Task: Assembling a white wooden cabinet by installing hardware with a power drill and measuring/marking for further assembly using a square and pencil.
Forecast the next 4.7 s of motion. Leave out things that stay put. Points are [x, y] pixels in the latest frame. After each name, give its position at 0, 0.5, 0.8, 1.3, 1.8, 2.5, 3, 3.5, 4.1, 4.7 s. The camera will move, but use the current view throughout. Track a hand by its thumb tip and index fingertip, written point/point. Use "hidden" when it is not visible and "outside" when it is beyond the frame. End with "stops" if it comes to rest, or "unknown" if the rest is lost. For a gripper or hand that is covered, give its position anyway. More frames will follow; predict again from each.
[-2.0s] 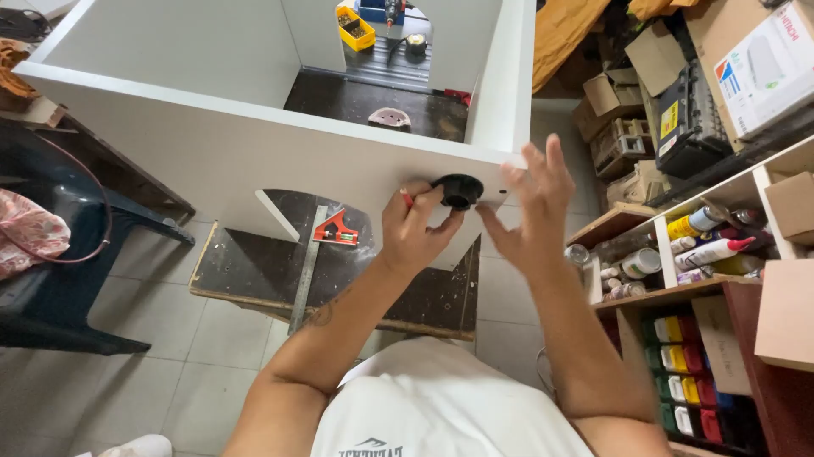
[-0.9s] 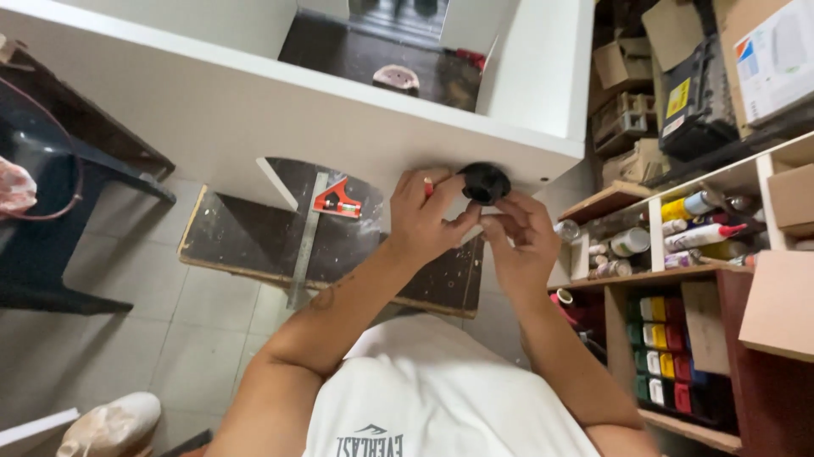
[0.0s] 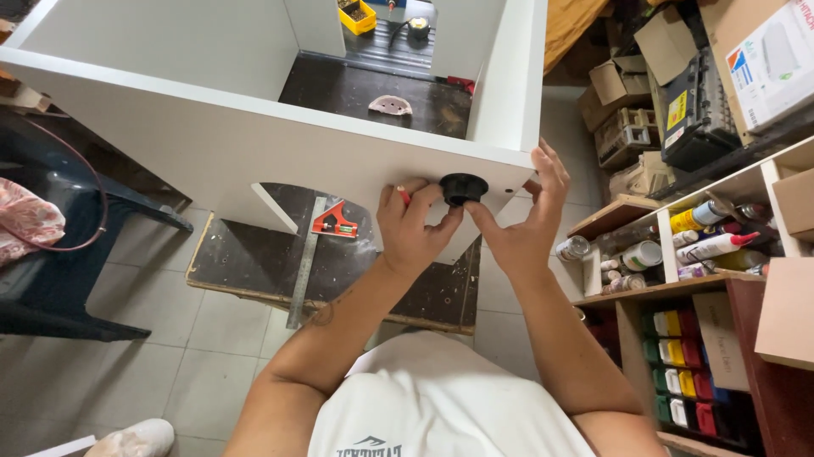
black plastic leg socket: [462, 189] [463, 188] [462, 188] [459, 191] [439, 256] [420, 292] [413, 296] stops
red pencil: [404, 197] [405, 194] [405, 194] [403, 195] [366, 234] [362, 258] [371, 280] [371, 280] hidden hidden
left hand: [456, 193]/[446, 191] [462, 192]/[446, 192] [462, 193]/[446, 191] [455, 195]/[444, 194] [420, 258]/[404, 241] [359, 284]/[361, 273] [451, 324]/[450, 312] [568, 300]/[571, 298] [588, 217]/[587, 216] [578, 106]/[577, 103]
right hand: [465, 202]/[540, 152] [466, 200]/[539, 152] [467, 200]/[540, 153] [460, 211]/[483, 189] [437, 271]/[448, 241] [427, 301]/[433, 272] [562, 322]/[569, 312] [638, 339]/[643, 332] [643, 237]/[646, 232] [637, 124]/[633, 123]

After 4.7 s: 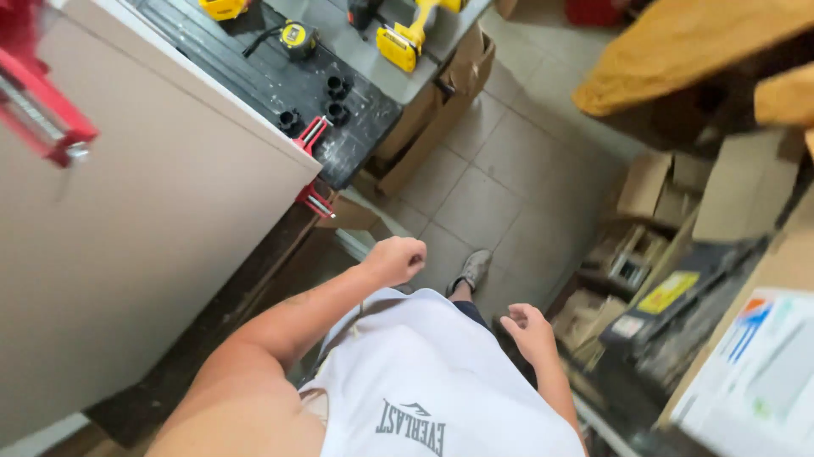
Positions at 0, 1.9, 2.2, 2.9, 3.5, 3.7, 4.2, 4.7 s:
yellow cordless drill: [413, 28] outside outside [490, 52] [415, 347] [332, 392] outside outside
yellow bin of screws: [224, 6] hidden outside [440, 172] [387, 450] outside outside outside
right hand: [504, 318]/[511, 309] outside outside [463, 58]/[455, 43] [398, 306]/[381, 294] [333, 343]/[307, 336] [190, 421]/[165, 413] outside

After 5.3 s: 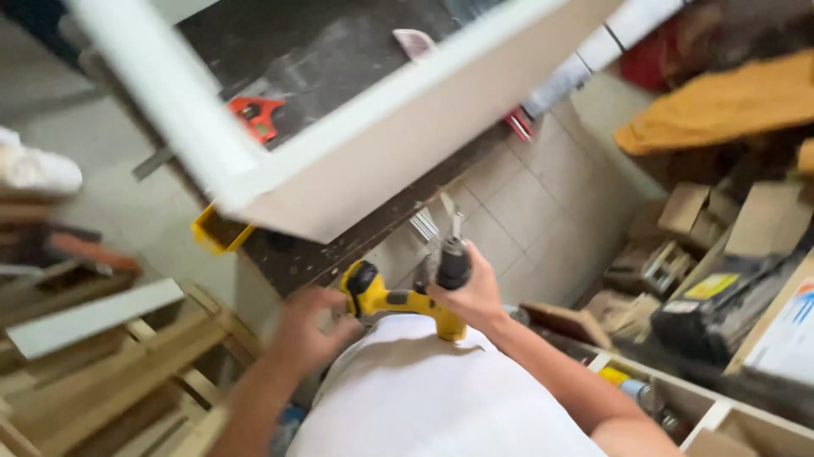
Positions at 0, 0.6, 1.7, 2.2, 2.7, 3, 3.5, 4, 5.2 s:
yellow cordless drill: [426, 294] [506, 251] hidden hidden [460, 307] [433, 318] [393, 353] [405, 351] [414, 343]
bunch of black plastic leg sockets: [536, 50] [536, 50] [496, 56] [512, 56] [536, 88] [540, 83] [540, 69] [538, 60] [530, 76]
left hand: [343, 312]/[336, 293] [515, 271]/[506, 251] unknown
right hand: [432, 288]/[442, 261] [562, 124]/[556, 132] [524, 70]/[493, 54] [535, 61]/[509, 51] [549, 59]/[546, 56] [545, 71]/[541, 64] [551, 68]/[535, 49] [541, 57]/[541, 46] [539, 74]/[531, 57]

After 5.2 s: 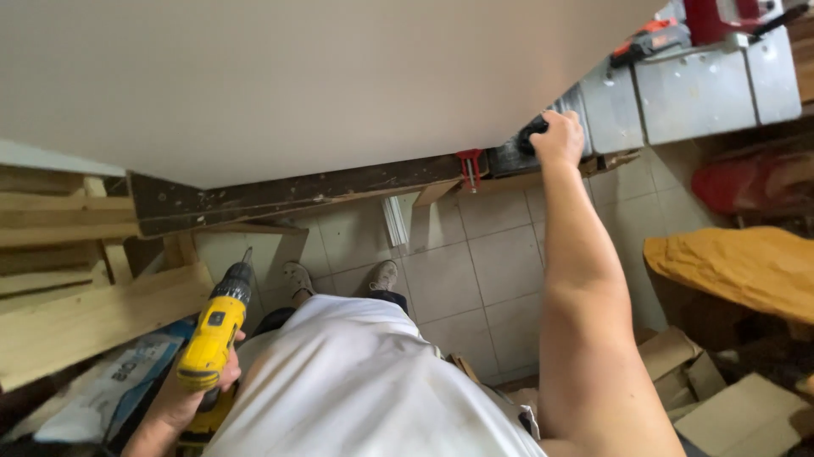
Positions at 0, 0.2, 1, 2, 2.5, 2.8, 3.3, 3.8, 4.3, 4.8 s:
yellow cordless drill: [214, 334] [219, 332] [24, 305] outside outside outside outside outside outside outside
bunch of black plastic leg sockets: [533, 135] [563, 129] [149, 258] [160, 34] [173, 37] stops
left hand: [241, 368]/[245, 338] [236, 362]/[232, 361] [50, 326]/[48, 306] outside outside outside outside outside outside outside
right hand: [541, 137]/[543, 115] [556, 131]/[570, 125] [171, 266]/[145, 258] [174, 42]/[175, 23] [95, 69]/[91, 62] [118, 128]/[121, 126] [135, 123]/[136, 128] [133, 116]/[126, 128] [137, 115]/[135, 109] [101, 96]/[101, 90]

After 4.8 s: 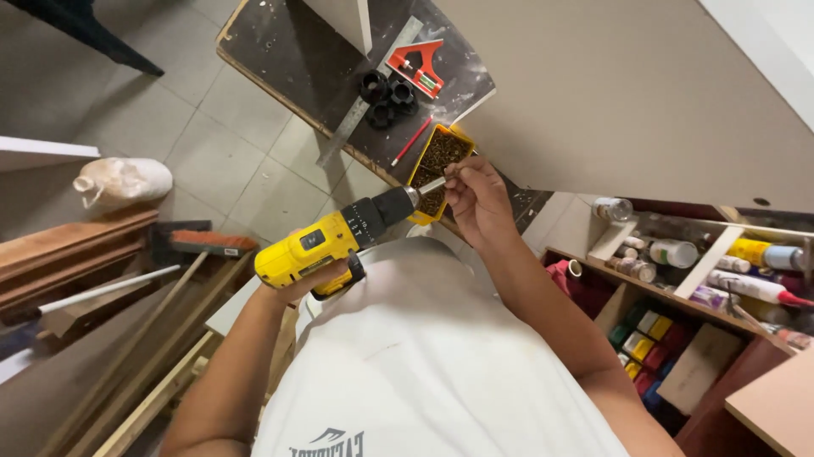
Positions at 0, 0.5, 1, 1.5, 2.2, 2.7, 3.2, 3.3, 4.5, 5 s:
black plastic leg socket: [469, 192] [469, 192] [469, 192] [469, 192] [545, 190] [678, 168] [687, 158] [686, 162] [681, 167] [671, 178]
yellow cordless drill: [320, 242] [311, 233] [320, 223] [319, 224] [294, 238] [293, 250] [290, 258] [290, 260] [396, 277] [443, 297]
left hand: [349, 265]/[350, 253] [342, 259]/[340, 248] [359, 248]/[363, 219] [358, 248]/[360, 235] [334, 258]/[338, 256] [327, 275]/[340, 251] [329, 284]/[335, 257] [329, 286]/[336, 260] [454, 290]/[444, 280] [474, 308]/[461, 297]
right hand: [463, 171]/[458, 166] [468, 182]/[467, 179] [471, 163]/[465, 159] [496, 183]/[497, 177] [537, 211]/[540, 208] [653, 164]/[655, 190] [663, 161]/[679, 190] [665, 160]/[676, 183] [664, 202]/[724, 176] [653, 205]/[709, 176]

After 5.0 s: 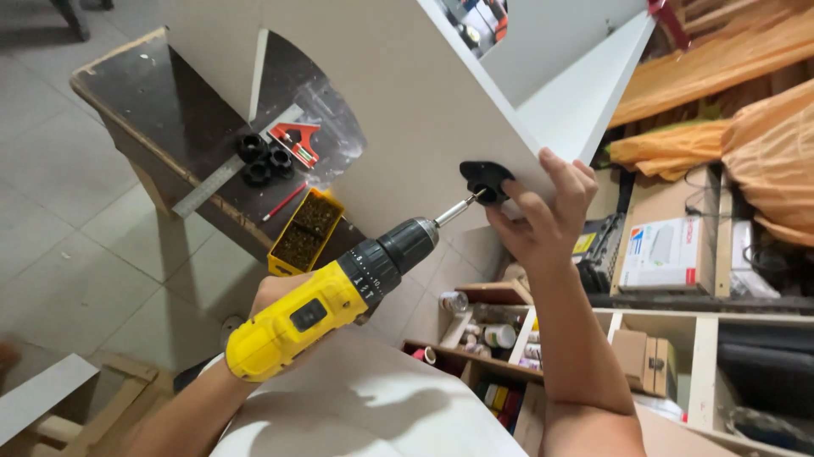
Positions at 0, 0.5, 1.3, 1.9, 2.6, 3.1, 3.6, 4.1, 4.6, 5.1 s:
black plastic leg socket: [487, 180] [491, 178] [491, 176] [475, 166] [475, 166] [475, 166] [475, 166] [475, 166] [476, 173] [489, 180]
yellow cordless drill: [324, 302] [338, 275] [348, 267] [362, 281] [368, 296] [370, 296] [370, 299] [362, 285] stops
left hand: [355, 311]/[342, 300] [350, 298]/[353, 270] [360, 291]/[361, 273] [382, 298]/[373, 278] [374, 310]/[373, 295] [373, 309]/[375, 292] [384, 309]/[376, 290] [379, 321]/[379, 281] [378, 311]/[372, 288] [380, 304]/[369, 290]
right hand: [480, 207]/[506, 188] [484, 199]/[508, 185] [486, 198]/[510, 187] [549, 152]/[557, 136] [521, 159]/[546, 170] [521, 156]/[545, 166] [521, 160]/[548, 168] [497, 179]/[537, 160] [466, 186]/[509, 175] [497, 198]/[510, 172]

